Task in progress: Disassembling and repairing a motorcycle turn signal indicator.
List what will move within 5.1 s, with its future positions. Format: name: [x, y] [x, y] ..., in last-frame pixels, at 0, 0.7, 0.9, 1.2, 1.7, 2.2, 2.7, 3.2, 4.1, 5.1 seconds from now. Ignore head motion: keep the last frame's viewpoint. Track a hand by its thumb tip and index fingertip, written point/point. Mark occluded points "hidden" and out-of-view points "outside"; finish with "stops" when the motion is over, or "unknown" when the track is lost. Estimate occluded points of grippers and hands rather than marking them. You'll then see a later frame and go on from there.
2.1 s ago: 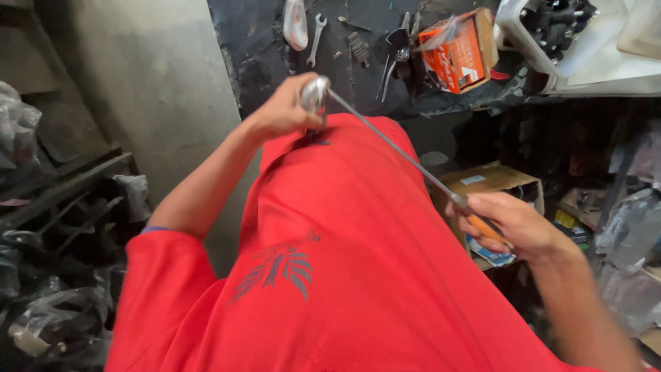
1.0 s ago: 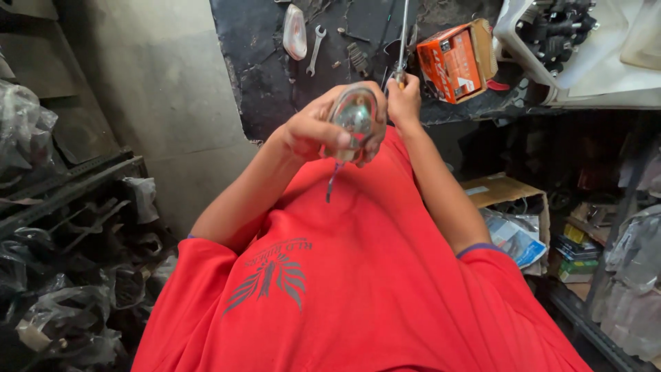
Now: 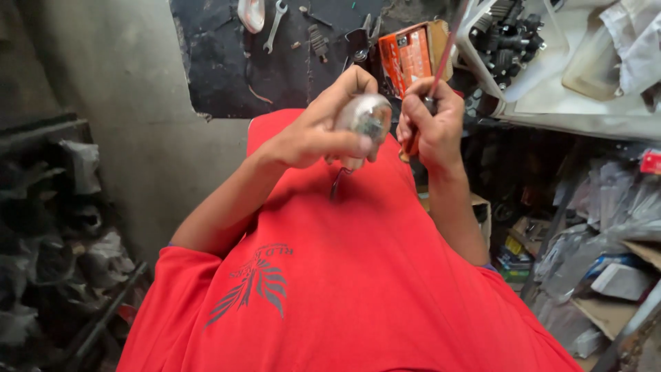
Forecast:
chrome indicator reflector with clear lens: [365, 121] [351, 120] [348, 121] [344, 114] [342, 108] [308, 84] [311, 85] [350, 75] [337, 88] [338, 103]
long orange-handled screwdriver: [438, 77] [398, 71] [402, 70] [400, 69] [351, 36] [401, 65] stops
amber bulb in white wired socket: [353, 160] [345, 155] [341, 155] [339, 145] [351, 130] [332, 107] [340, 104] hidden hidden [349, 126]
left hand: [368, 148]/[372, 101] [331, 98]/[348, 108] [333, 98]/[342, 108] [315, 82]/[356, 99] [310, 80]/[352, 88] [294, 77]/[307, 62] [314, 81]/[301, 59] [350, 65]/[334, 49] [349, 83]/[337, 58] [340, 76]/[348, 84]
right hand: [410, 94]/[411, 94] [372, 93]/[368, 88] [371, 91]/[364, 88] [399, 62]/[376, 70] [344, 69]/[352, 59] [350, 103]/[345, 96] [337, 111]/[345, 93] [361, 103]/[361, 91] [357, 109]/[352, 108] [340, 136]/[348, 132]

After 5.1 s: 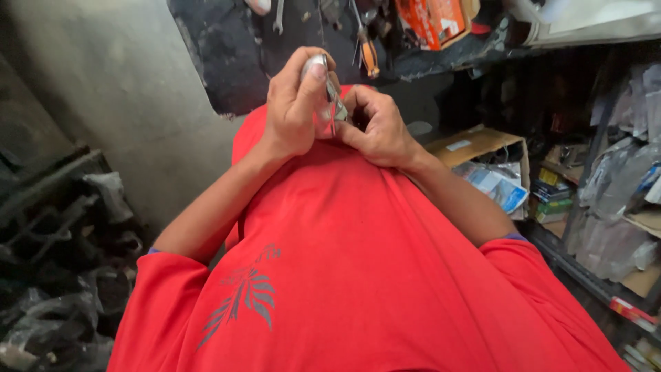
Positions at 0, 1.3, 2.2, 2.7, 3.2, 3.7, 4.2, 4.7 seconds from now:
chrome indicator reflector with clear lens: [322, 91] [317, 57] [300, 80] [296, 73] [302, 83] [298, 76] [296, 77] [293, 88]
amber bulb in white wired socket: [340, 113] [344, 95] [374, 103] [348, 155] [362, 171] [378, 170] [356, 117] [368, 121]
left hand: [317, 63]/[330, 67] [287, 24]/[315, 20] [284, 34]/[304, 26] [254, 11]/[301, 25] [260, 20]/[308, 32] [260, 24]/[309, 43] [259, 26]/[302, 42] [248, 29]/[292, 36]
right hand: [334, 124]/[342, 118] [346, 105]/[364, 108] [381, 119]/[390, 107] [360, 167]/[350, 146] [381, 172]/[359, 166] [392, 168]/[366, 159] [360, 128]/[352, 113] [391, 124]/[371, 108]

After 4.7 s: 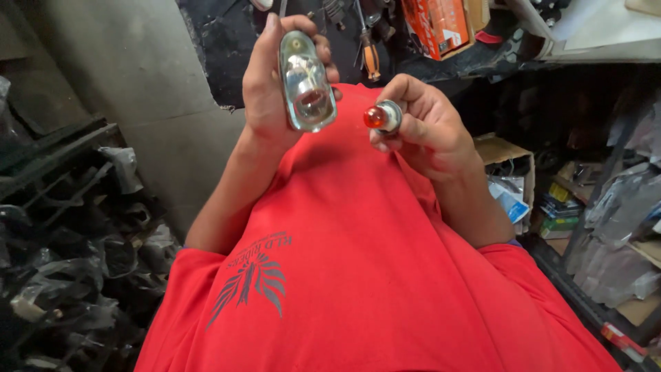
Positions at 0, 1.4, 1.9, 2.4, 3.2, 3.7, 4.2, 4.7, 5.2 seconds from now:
chrome indicator reflector with clear lens: [307, 82] [301, 84] [314, 83] [313, 86] [300, 66] [305, 84] [324, 70] [334, 60] [323, 41]
amber bulb in white wired socket: [382, 117] hidden hidden hidden [391, 45] stops
left hand: [265, 20]/[308, 29] [242, 67]/[280, 46] [265, 48]/[278, 67] [235, 65]/[279, 88] [278, 65]/[300, 58] [280, 82]/[290, 39] [330, 86]/[312, 52] [335, 75]/[329, 30] [327, 43]/[313, 12]
right hand: [404, 120]/[384, 105] [323, 68]/[333, 51] [350, 70]/[329, 57] [362, 64]/[339, 82] [336, 111]/[337, 86] [356, 72]/[365, 64] [346, 87]/[351, 79] [346, 82]/[355, 78] [395, 45]/[397, 43]

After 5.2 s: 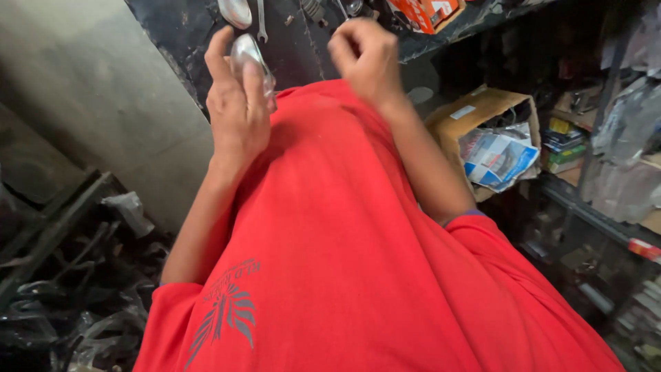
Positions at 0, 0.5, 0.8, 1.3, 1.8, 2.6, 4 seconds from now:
chrome indicator reflector with clear lens: [251, 64] [263, 67] [266, 66] [292, 93] [303, 122] [298, 134] [306, 134]
black indicator housing with rubber stalk: [357, 8] [357, 8] [334, 32] [357, 77] [350, 125] [347, 140] [368, 110]
left hand: [255, 66]/[232, 36] [279, 61]/[255, 37] [279, 58]/[260, 37] [318, 95]/[296, 70] [339, 131]/[314, 98] [348, 147]/[312, 105] [349, 140]/[321, 108]
right hand: [338, 42]/[340, 39] [366, 32]/[372, 21] [342, 49]/[354, 20] [358, 90]/[352, 59] [342, 137]/[355, 99] [352, 152]/[357, 113] [348, 167]/[350, 120]

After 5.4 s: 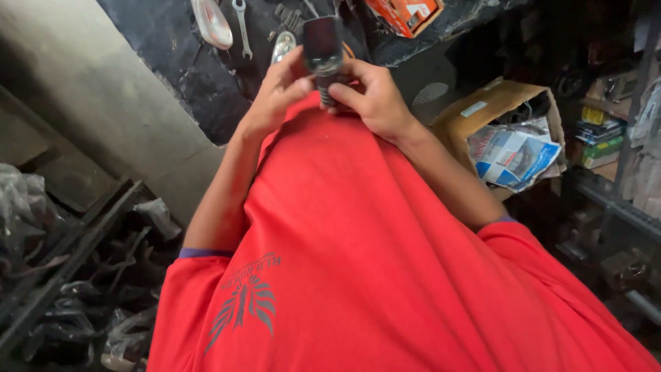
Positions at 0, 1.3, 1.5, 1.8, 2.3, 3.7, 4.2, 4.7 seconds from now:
long orange-handled screwdriver: [313, 10] [379, 103] [369, 114] [374, 123] [389, 123] [399, 137] [404, 131] [409, 140]
black indicator housing with rubber stalk: [323, 52] [279, 105] [272, 114] [281, 118] [288, 120] [308, 131] [311, 131] [315, 135]
left hand: [311, 79]/[314, 46] [302, 124]/[294, 130] [295, 129]/[292, 135] [293, 131]/[286, 128] [300, 136]/[290, 131] [308, 149]/[305, 143] [310, 151]/[306, 143] [313, 154]/[310, 146]
right hand: [332, 88]/[324, 73] [447, 113]/[425, 97] [463, 121]/[417, 104] [483, 119]/[420, 104] [494, 123]/[434, 106] [477, 146]/[435, 124] [480, 132]/[443, 118] [473, 142]/[440, 130]

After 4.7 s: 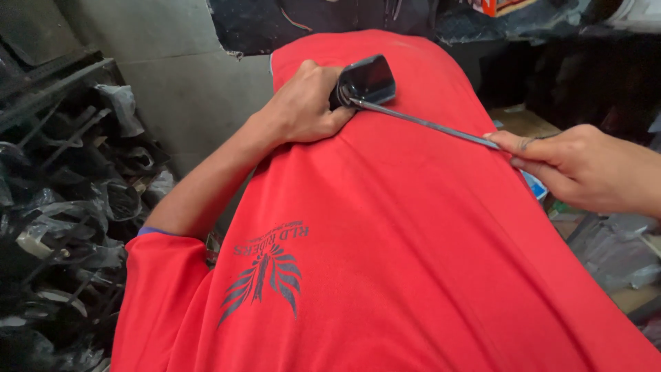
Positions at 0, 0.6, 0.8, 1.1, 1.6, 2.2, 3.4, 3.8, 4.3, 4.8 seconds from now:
long orange-handled screwdriver: [460, 134] [468, 129] [465, 129] [466, 130] [448, 119] [447, 101] outside stops
black indicator housing with rubber stalk: [365, 83] [371, 86] [373, 88] [375, 85] [376, 84] [360, 40] outside [303, 29] [303, 13] [316, 22]
left hand: [353, 105]/[352, 92] [352, 108]/[343, 97] [352, 108]/[349, 96] [354, 107]/[351, 98] [354, 105]/[347, 96] [355, 83]/[352, 72] [307, 18]/outside outside outside outside
right hand: [521, 165]/[492, 137] [520, 156]/[488, 128] [508, 150]/[481, 133] [509, 151]/[478, 130] [494, 137]/[465, 119] [491, 130]/[465, 114] [378, 30]/[372, 9] [330, 81]/[319, 69] [293, 76]/[301, 53] [323, 98]/[315, 73]

